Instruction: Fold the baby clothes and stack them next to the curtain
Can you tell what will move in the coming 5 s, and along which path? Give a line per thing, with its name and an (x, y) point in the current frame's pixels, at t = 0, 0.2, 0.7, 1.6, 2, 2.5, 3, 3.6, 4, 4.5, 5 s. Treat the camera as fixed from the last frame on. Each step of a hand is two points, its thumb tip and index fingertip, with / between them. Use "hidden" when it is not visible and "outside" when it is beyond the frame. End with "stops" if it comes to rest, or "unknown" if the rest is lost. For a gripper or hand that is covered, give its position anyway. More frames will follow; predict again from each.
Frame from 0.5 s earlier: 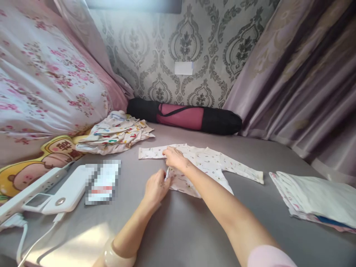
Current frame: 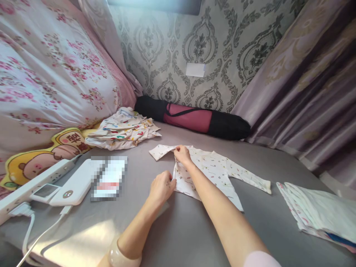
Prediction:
left hand: (172, 180)/(172, 182) (169, 180)/(169, 183) (167, 180)/(166, 183) (237, 193)/(232, 187) (228, 185)/(229, 182) (235, 184)/(231, 190) (233, 188)/(228, 176) (239, 190)/(232, 177) (231, 184)/(233, 180) (155, 146)/(151, 146) (155, 148)/(152, 148)
right hand: (176, 150)/(174, 150) (177, 153)/(173, 150) (170, 155)/(170, 150) (243, 179)/(240, 178) (247, 174)/(240, 173) (263, 178)/(257, 178) (268, 176)/(266, 174) (253, 168)/(248, 162) (228, 168)/(226, 161) (222, 158)/(220, 153) (180, 150)/(178, 146)

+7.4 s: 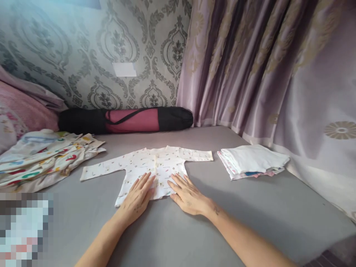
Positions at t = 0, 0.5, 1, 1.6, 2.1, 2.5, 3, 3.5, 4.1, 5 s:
left hand: (152, 191)/(155, 178) (158, 196)/(162, 195) (155, 202)/(162, 190) (156, 202)/(160, 194) (149, 203)/(158, 192) unknown
right hand: (172, 196)/(167, 183) (180, 193)/(180, 195) (179, 187)/(173, 177) (178, 191)/(171, 179) (178, 191)/(172, 178) (180, 189)/(173, 179) (188, 178)/(193, 185) (187, 184)/(194, 188) (180, 171)/(180, 173) (168, 178)/(167, 167)

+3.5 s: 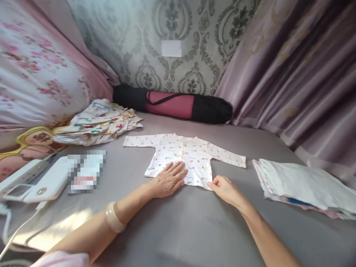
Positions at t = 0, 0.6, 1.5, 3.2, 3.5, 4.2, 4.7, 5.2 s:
left hand: (184, 182)/(189, 172) (181, 170)/(183, 160) (173, 159)/(172, 149) (210, 160)/(211, 145) (210, 159)/(212, 143) (181, 133)/(183, 137) (184, 141)/(186, 138) (181, 143)/(185, 136)
right hand: (211, 182)/(217, 188) (207, 167)/(205, 169) (193, 169)/(193, 158) (227, 132)/(228, 131) unknown

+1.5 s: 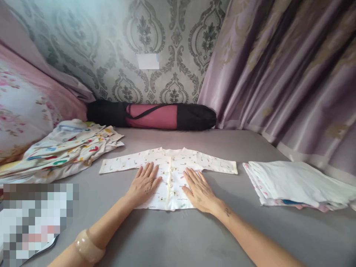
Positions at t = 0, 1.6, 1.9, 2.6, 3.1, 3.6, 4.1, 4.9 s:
left hand: (160, 180)/(158, 168) (201, 173)/(200, 155) (201, 172)/(200, 153) (166, 149)/(170, 152) (170, 157)/(173, 152) (168, 158)/(172, 150) (165, 160)/(166, 149) (162, 156)/(166, 150)
right hand: (183, 190)/(183, 174) (213, 143)/(213, 141) unknown

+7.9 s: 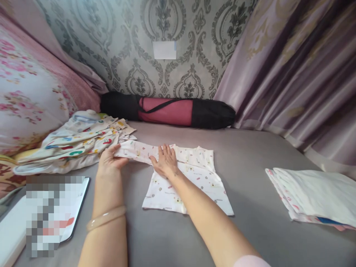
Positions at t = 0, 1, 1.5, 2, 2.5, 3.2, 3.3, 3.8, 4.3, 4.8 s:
left hand: (123, 144)/(125, 138) (156, 143)/(159, 141) (164, 160)/(166, 145) (162, 154)/(163, 147) (175, 158)/(173, 150) (178, 157)/(168, 149) (175, 156)/(167, 149) (167, 181)/(166, 168) (167, 183)/(163, 170) (158, 179)/(158, 166)
right hand: (151, 156)/(160, 147) (191, 150)/(188, 150) (199, 153)/(197, 146) (203, 157)/(199, 148) (179, 161)/(179, 151) (186, 159)/(188, 150) (186, 158)/(188, 150) (195, 158)/(193, 151) (169, 156)/(170, 147) (159, 153)/(162, 145)

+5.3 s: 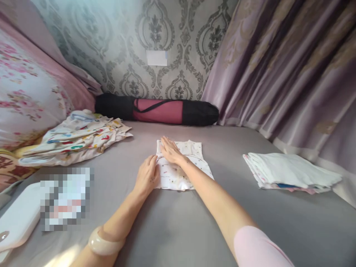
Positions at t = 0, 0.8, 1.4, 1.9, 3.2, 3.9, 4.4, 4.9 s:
white patterned baby shirt: (181, 163) (181, 163) (181, 163) (181, 163) (180, 165) (181, 165) (182, 165) (185, 184)
left hand: (157, 166)/(159, 157) (175, 178)/(175, 167) (169, 179)/(175, 171) (163, 183)/(169, 175) (155, 178)/(149, 179) (151, 185)/(166, 182) (152, 179)/(164, 180) (149, 203)/(160, 201)
right hand: (161, 146)/(162, 139) (182, 181)/(178, 168) (181, 195)/(174, 178) (194, 192)/(185, 181) (213, 180)/(215, 183) (217, 183)/(199, 181) (219, 181)/(202, 177) (227, 203)/(209, 201)

